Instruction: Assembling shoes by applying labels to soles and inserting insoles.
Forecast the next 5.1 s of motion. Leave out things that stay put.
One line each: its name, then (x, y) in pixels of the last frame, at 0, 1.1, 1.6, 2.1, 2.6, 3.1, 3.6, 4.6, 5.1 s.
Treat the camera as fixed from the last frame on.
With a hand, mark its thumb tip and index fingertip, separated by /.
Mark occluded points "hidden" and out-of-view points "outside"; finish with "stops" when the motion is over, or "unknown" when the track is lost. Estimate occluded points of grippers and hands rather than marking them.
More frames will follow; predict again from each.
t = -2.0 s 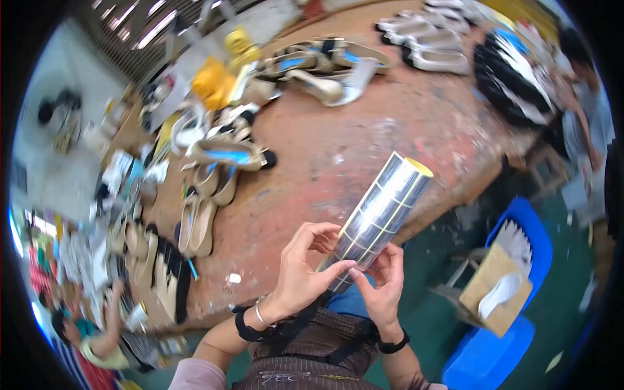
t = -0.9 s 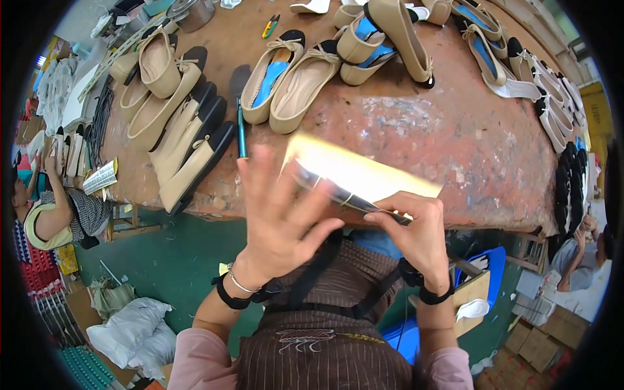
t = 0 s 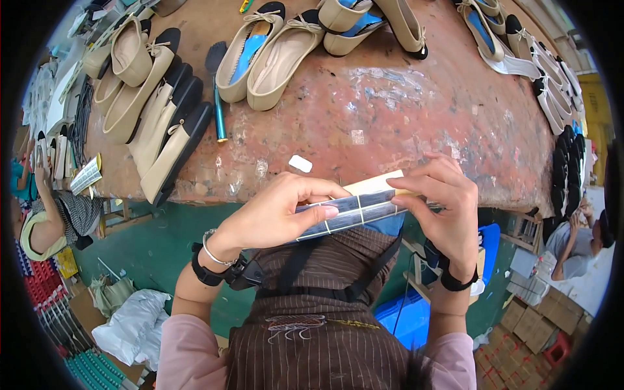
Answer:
silver label sheet with yellow backing: (353, 205) (343, 187) (404, 113) (409, 167) (417, 157) (494, 82) stops
beige flat with beige lining: (283, 63) (283, 63) (283, 63) (285, 104) (279, 120) (296, 127) (281, 162) (141, 84) (141, 84)
beige flat with blue insert: (402, 21) (402, 21) (402, 21) (402, 21) (402, 21) (402, 21) (402, 21) (410, 57) (348, 144)
small silver label: hidden hidden hidden hidden hidden (371, 149) (305, 175) hidden hidden
small silver label: hidden (354, 143) hidden hidden hidden (387, 38) (391, 60) (443, 180) (392, 154)
left hand: (337, 213)/(347, 203) (351, 185)/(358, 173) (383, 100)/(377, 76) (262, 114)/(273, 100) (226, 150)/(275, 124) (248, 164)/(278, 126) (240, 217)/(246, 191) (393, 52)/(380, 50) (329, 140)/(334, 145)
right hand: (398, 201)/(397, 180) (377, 179)/(366, 148) (458, 182)/(498, 159) (399, 157)/(431, 117) (379, 174)/(394, 124) (372, 152)/(410, 52) (344, 152)/(403, 70) (441, 186)/(448, 182) (380, 163)/(410, 146)

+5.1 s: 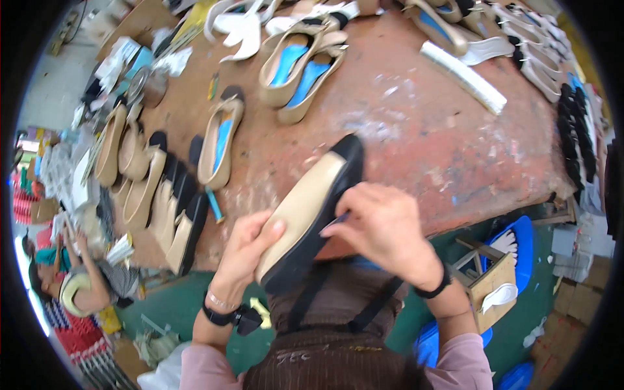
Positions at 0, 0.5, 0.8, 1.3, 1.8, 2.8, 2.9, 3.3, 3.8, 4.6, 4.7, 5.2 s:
silver label sheet with yellow backing: (465, 77) (454, 78) (407, 86) (368, 236) (327, 229) (330, 250) (328, 245) (325, 235) (331, 241) (333, 233) (333, 233) (339, 242)
beige flat with blue insert: (310, 213) (248, 179) (247, 178) (239, 195) stops
small silver label: hidden hidden hidden hidden hidden hidden hidden (318, 213) (338, 206) (346, 210) (348, 210) (334, 220)
left hand: (283, 221)/(293, 220) (252, 211)/(245, 206) (273, 194)/(256, 169) (338, 286)/(335, 252) (299, 257)/(302, 238) (309, 259)/(310, 251) (308, 256)/(308, 249) (314, 258)/(314, 248) (310, 245)/(319, 234) (310, 243)/(322, 230) stops
right hand: (329, 230)/(352, 209) (472, 86)/(479, 78) (432, 113)/(439, 89) (386, 220)/(376, 198) (356, 248)/(353, 230) (354, 247)/(339, 239) (349, 253)/(340, 248) (332, 247)/(323, 224) (342, 234)/(337, 220) (344, 235)/(345, 223) (344, 234)/(344, 222) (337, 238)/(331, 235)

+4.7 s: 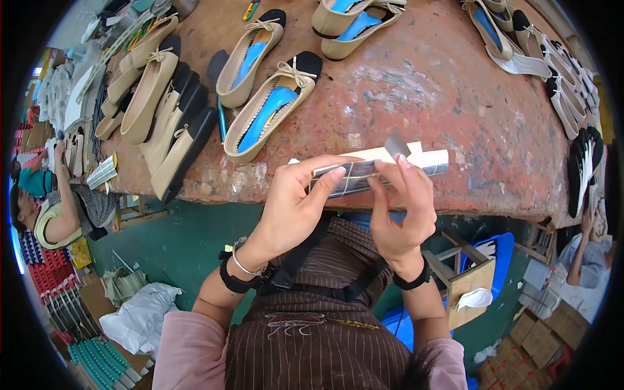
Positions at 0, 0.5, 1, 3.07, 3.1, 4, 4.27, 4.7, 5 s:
silver label sheet with yellow backing: (369, 171) (373, 183) (383, 172) (440, 165) (443, 162) (489, 109) stops
beige flat with blue insert: (250, 58) (250, 58) (250, 58) (230, 75) (230, 75) (309, 144) (275, 91) (249, 48) (249, 48)
beige flat with blue insert: (339, 11) (339, 11) (339, 11) (339, 11) (339, 11) (339, 11) (339, 11) outside (356, 31)
small silver label: (397, 147) (380, 153) (412, 128) (445, 145) (447, 138) (500, 94) (517, 79) (481, 135) (515, 119)
small silver label: hidden (371, 159) (385, 123) (421, 144) (424, 137) (368, 52) (402, 112) (429, 180) (456, 173)
small silver label: hidden hidden (349, 155) hidden hidden (359, 135) hidden hidden hidden
left hand: (345, 173)/(358, 162) (347, 168)/(358, 165) (355, 161)/(363, 158) (210, 112)/(220, 91) (211, 113)/(220, 91) (276, 187)/(297, 156) (248, 140)/(250, 124) (346, 32)/(329, 13) (302, 42)/(318, 44)
right hand: (379, 175)/(397, 155) (371, 178)/(381, 165) (369, 163)/(400, 133) (380, 182)/(438, 147) (386, 175)/(435, 137) (348, 152)/(386, 38) (433, 117)/(506, 88) (436, 184)/(479, 142) (452, 176)/(513, 121)

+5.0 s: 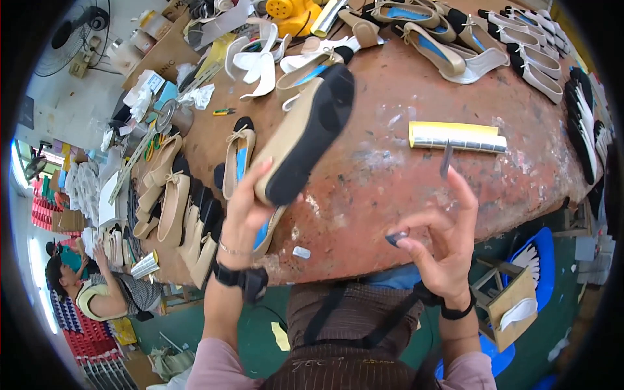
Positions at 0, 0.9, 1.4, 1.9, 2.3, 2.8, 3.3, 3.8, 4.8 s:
silver label sheet with yellow backing: (456, 137) (456, 137) (456, 137) (456, 137) (456, 137) (456, 138) (377, 194) (357, 222) (352, 260)
beige flat with blue insert: (305, 135) (308, 234) (217, 151) (206, 173) stops
beige flat with blue insert: (322, 116) (322, 116) (322, 116) (331, 149) (341, 227) (207, 161) (222, 152) stops
small silver label: (447, 160) (360, 104) (410, 207) (410, 227) (365, 237) hidden hidden hidden hidden
small silver label: (396, 238) (339, 239) hidden hidden hidden hidden hidden hidden hidden
left hand: (268, 161)/(285, 152) (260, 275)/(279, 242) (240, 170)/(221, 155) (315, 163)/(321, 157) (299, 268)/(313, 247) (205, 198)/(196, 183) (360, 226)/(367, 197) (346, 248)/(348, 234) (361, 256)/(363, 244)
right hand: (398, 239)/(444, 163) (364, 198)/(374, 127) (416, 209)/(418, 207) (404, 231)/(418, 223) (356, 246)/(376, 229) (460, 147)/(462, 132) (390, 215)/(386, 195) (391, 237)/(393, 229) (399, 243)/(396, 233)

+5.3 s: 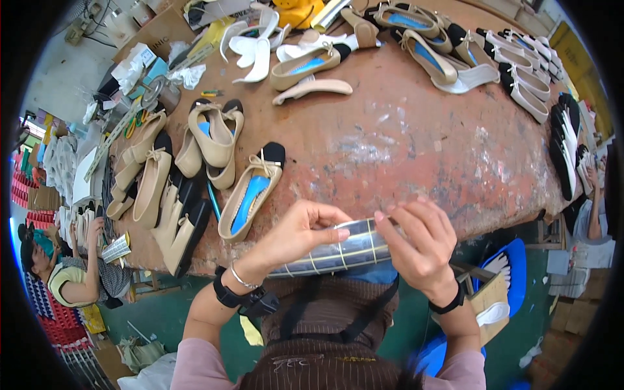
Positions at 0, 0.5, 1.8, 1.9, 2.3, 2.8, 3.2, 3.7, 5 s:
silver label sheet with yellow backing: (331, 251) (334, 243) (345, 222) (346, 223) (346, 221) (394, 129) stops
beige flat with blue insert: (308, 66) (308, 66) (308, 66) (308, 66) (308, 66) (314, 60) (309, 80) (332, 189) (212, 131)
beige flat with blue insert: (428, 57) (428, 57) (428, 57) (428, 57) (428, 57) (428, 57) (428, 57) (428, 57) (322, 164)
small silver label: hidden hidden hidden hidden hidden (473, 194) (453, 193) (376, 187) hidden
small silver label: hidden hidden hidden hidden hidden hidden (494, 146) (393, 120) (384, 176)
left hand: (349, 236)/(355, 230) (347, 232)/(355, 225) (357, 215)/(355, 210) (361, 220)/(363, 207) (367, 213)/(379, 196) (319, 80)/(311, 69) (286, 67)/(291, 76) (281, 198)/(298, 174) (327, 148)/(351, 156)
right hand: (393, 232)/(384, 215) (385, 225)/(379, 209) (382, 214)/(375, 181) (384, 213)/(379, 183) (393, 200)/(394, 176) (470, 200)/(507, 175) (457, 195)/(495, 156) (372, 196)/(385, 122) (359, 225)/(379, 175)

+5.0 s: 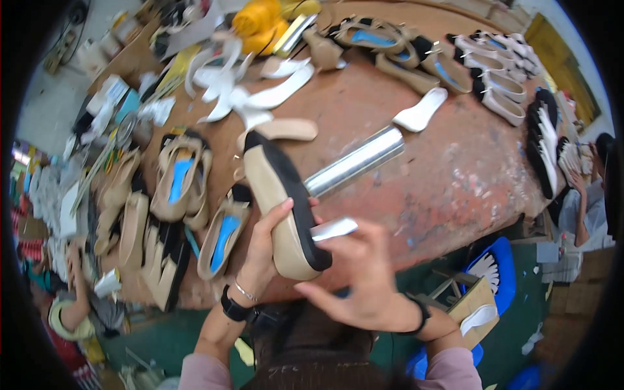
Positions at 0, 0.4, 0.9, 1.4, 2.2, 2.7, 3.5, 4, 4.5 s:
silver label sheet with yellow backing: (355, 161) (355, 161) (355, 161) (355, 161) (355, 161) (358, 161) (354, 259) (347, 276) (376, 215)
beige flat with blue insert: (286, 205) (258, 270) (265, 290) (148, 180) (153, 192) stops
beige flat with blue insert: (369, 37) (369, 37) (369, 37) (369, 37) (354, 45) (353, 143) stops
beige flat with blue insert: hidden hidden hidden hidden (322, 45) (284, 145) stops
left hand: (283, 198)/(309, 200) (227, 292)/(276, 268) (249, 315)/(293, 301) (173, 213)/(141, 182) (215, 164)/(203, 139) (252, 159)/(239, 149) (345, 257)/(349, 245) (350, 254)/(348, 250) (365, 207)/(364, 181)
right hand: (315, 273)/(326, 233) (309, 328)/(297, 327) (290, 320)/(281, 311) (400, 140)/(406, 117) (377, 78)/(379, 70) (388, 154)/(389, 146) (383, 245)/(380, 228) (380, 249)/(372, 239) (398, 228)/(402, 220)

